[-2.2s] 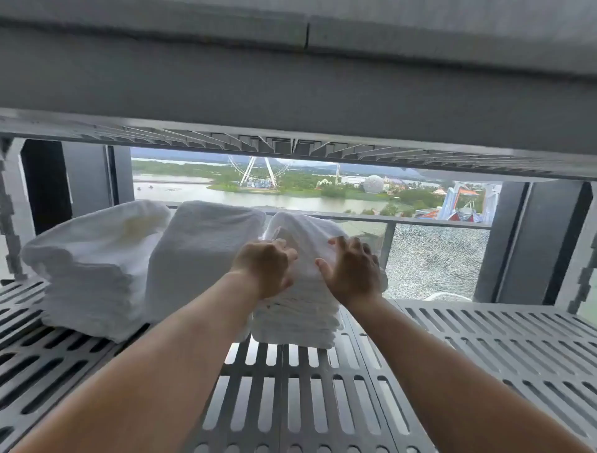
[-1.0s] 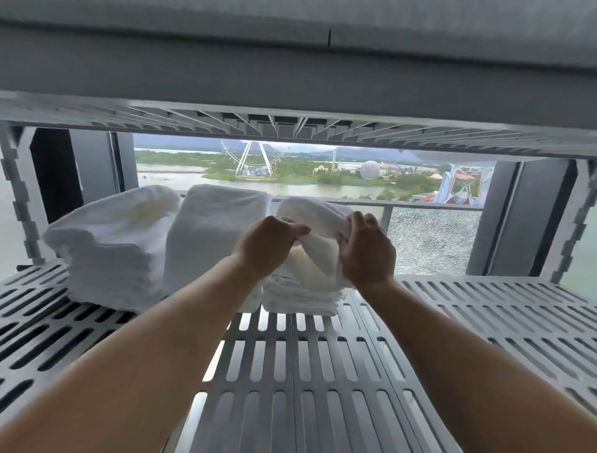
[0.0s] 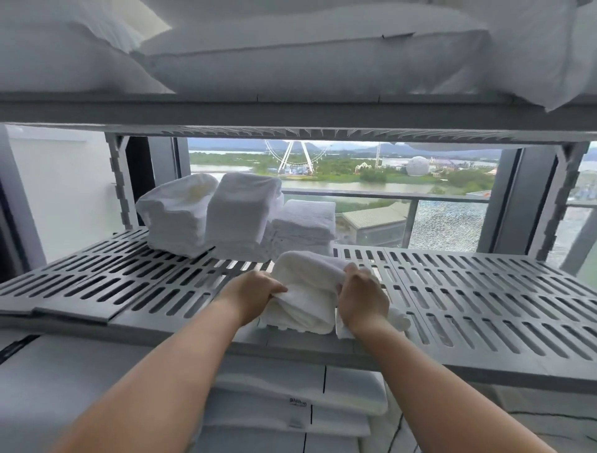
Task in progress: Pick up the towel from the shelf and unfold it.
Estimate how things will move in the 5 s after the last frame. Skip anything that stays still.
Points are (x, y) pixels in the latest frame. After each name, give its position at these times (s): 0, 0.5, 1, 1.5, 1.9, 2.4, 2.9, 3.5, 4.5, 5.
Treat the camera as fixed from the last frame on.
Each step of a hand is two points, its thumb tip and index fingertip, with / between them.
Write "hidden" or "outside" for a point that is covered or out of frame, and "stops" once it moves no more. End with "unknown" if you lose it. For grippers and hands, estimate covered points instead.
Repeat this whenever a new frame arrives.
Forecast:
white towel: (312, 290) (323, 307) (385, 299) stops
white towel: (243, 207) (243, 207) (247, 211) (247, 207) (251, 203) (239, 192) (236, 220) (242, 275) (259, 287) (259, 287)
white towel with yellowish patch: (177, 196) (177, 196) (177, 196) (177, 196) (177, 196) (177, 196) (177, 196) (177, 196) (191, 195) (198, 197)
left hand: (269, 286)/(288, 285) (242, 269)/(251, 273) (245, 246)/(244, 205) (248, 197)/(248, 192) (240, 199)/(245, 196) (199, 187)/(206, 177) (172, 209)/(185, 197) (187, 280)/(201, 269) (145, 200)/(142, 188) (145, 194)/(154, 185)
right hand: (345, 279)/(349, 272) (283, 256)/(301, 246) (268, 212)/(273, 213) (255, 200)/(255, 194) (256, 199)/(266, 199) (247, 194)/(240, 185) (248, 227)/(239, 217) (243, 271)/(245, 262) (183, 205)/(192, 204) (187, 204)/(184, 199)

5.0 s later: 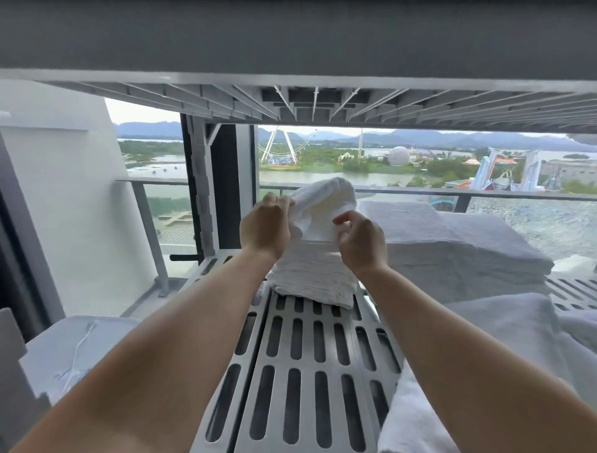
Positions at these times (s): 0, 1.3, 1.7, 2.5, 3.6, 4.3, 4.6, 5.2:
white towel: (580, 346) (580, 346) (580, 346) (580, 346) (504, 343) (574, 339) outside outside
white towel with yellowish patch: (319, 210) (326, 312) (346, 318) (298, 301) stops
left hand: (281, 214)/(289, 200) (275, 367)/(282, 371) (344, 330)/(322, 338) outside outside/(585, 311) outside outside outside
right hand: (348, 228)/(337, 220) (422, 360)/(394, 323) (427, 363)/(406, 335) outside outside outside outside outside

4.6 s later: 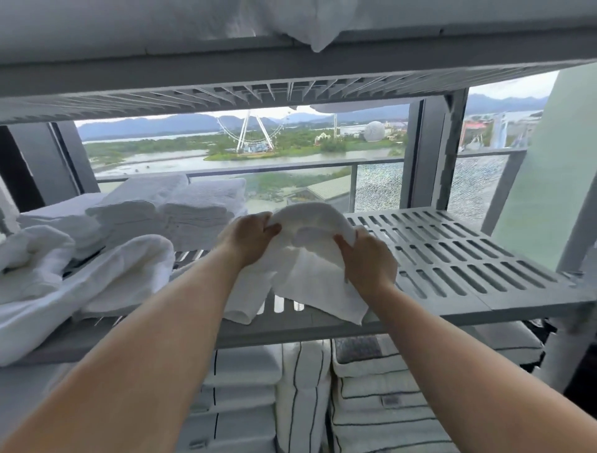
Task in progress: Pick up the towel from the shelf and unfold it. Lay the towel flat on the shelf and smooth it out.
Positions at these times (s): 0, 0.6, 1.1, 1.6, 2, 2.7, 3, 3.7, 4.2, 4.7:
white towel: (303, 257) (326, 257) (331, 262) (325, 268) (325, 259) (328, 267) (332, 268) (337, 260) (327, 261) (327, 266)
left hand: (278, 224)/(271, 230) (312, 243)/(304, 245) (305, 239)/(299, 242) (303, 228)/(291, 228) (301, 213)/(289, 209) (320, 236)/(313, 236) (320, 243)/(312, 235) (322, 283)/(323, 271) (300, 284)/(312, 280) (292, 298)/(297, 304)
right hand: (339, 232)/(353, 242) (348, 232)/(358, 247) (381, 231)/(381, 235) (395, 212)/(388, 194) (378, 202)/(374, 191) (345, 231)/(351, 235) (354, 248)/(354, 236) (390, 280)/(387, 274) (395, 288)/(385, 289) (433, 297)/(420, 299)

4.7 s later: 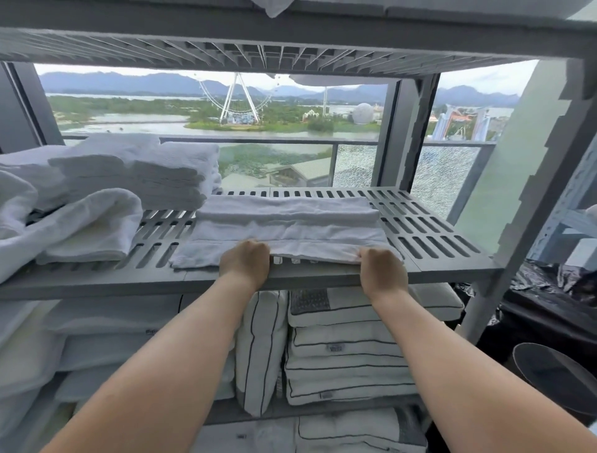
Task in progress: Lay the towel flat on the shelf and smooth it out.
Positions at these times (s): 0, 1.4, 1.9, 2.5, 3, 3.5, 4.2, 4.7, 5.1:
white towel: (289, 229) (310, 227) (275, 231) (272, 228) (272, 229) (283, 228) (287, 230) (290, 220) (286, 222)
left hand: (253, 253)/(258, 260) (217, 235)/(218, 228) (173, 249)/(179, 251) (169, 250)/(178, 251) (172, 230)/(176, 234) (206, 214)/(210, 215) (224, 191)/(229, 193) (261, 184)/(258, 163) (266, 194)/(261, 189)
right hand: (375, 258)/(365, 260) (268, 245)/(270, 244) (173, 258)/(183, 256) (181, 246)/(185, 252) (187, 254)/(187, 246) (241, 221)/(236, 223) (341, 192)/(337, 193) (321, 185)/(327, 166) (310, 194)/(314, 191)

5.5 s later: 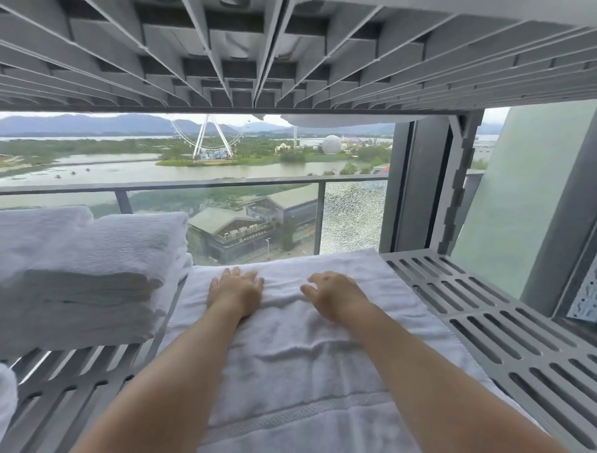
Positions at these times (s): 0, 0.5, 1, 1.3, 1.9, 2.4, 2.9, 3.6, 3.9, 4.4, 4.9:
white towel: (303, 341) (306, 349) (342, 371) (336, 379) (320, 381) (305, 381) (315, 379) (297, 378) (302, 372) (299, 354) (309, 352)
left hand: (258, 276)/(252, 274) (271, 314)/(263, 308) outside/(244, 442) outside outside outside outside outside outside outside outside
right hand: (306, 284)/(312, 283) (317, 317)/(318, 311) outside/(292, 433) outside/(294, 438) outside (172, 439)/(184, 447) (204, 403)/(200, 403) outside outside outside/(389, 445) outside/(421, 439)

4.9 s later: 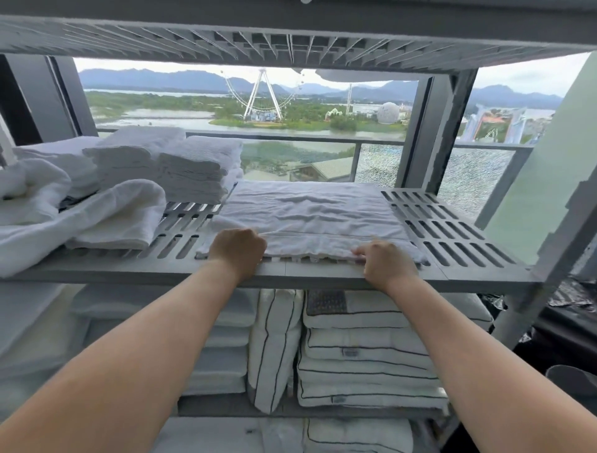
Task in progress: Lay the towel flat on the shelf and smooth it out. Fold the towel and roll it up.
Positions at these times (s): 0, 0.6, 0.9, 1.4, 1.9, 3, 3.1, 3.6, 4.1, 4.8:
white towel: (308, 219) (309, 217) (308, 209) (311, 201) (309, 215) (307, 245) (307, 245) (307, 245) (303, 236) (308, 250)
left hand: (250, 246)/(250, 250) (247, 239)/(252, 244) (256, 212)/(264, 217) (258, 194)/(261, 197) (244, 226)/(253, 230) (295, 224)/(293, 226) (294, 216)/(291, 216) (285, 190)/(278, 196) (268, 185)/(271, 186) (253, 214)/(253, 214)
right hand: (373, 258)/(354, 249) (388, 246)/(378, 248) (378, 221)/(374, 217) (374, 208)/(364, 208) (389, 240)/(378, 246) (351, 223)/(353, 232) (344, 212)/(345, 218) (330, 184)/(330, 186) (338, 189)/(337, 187) (363, 216)/(357, 212)

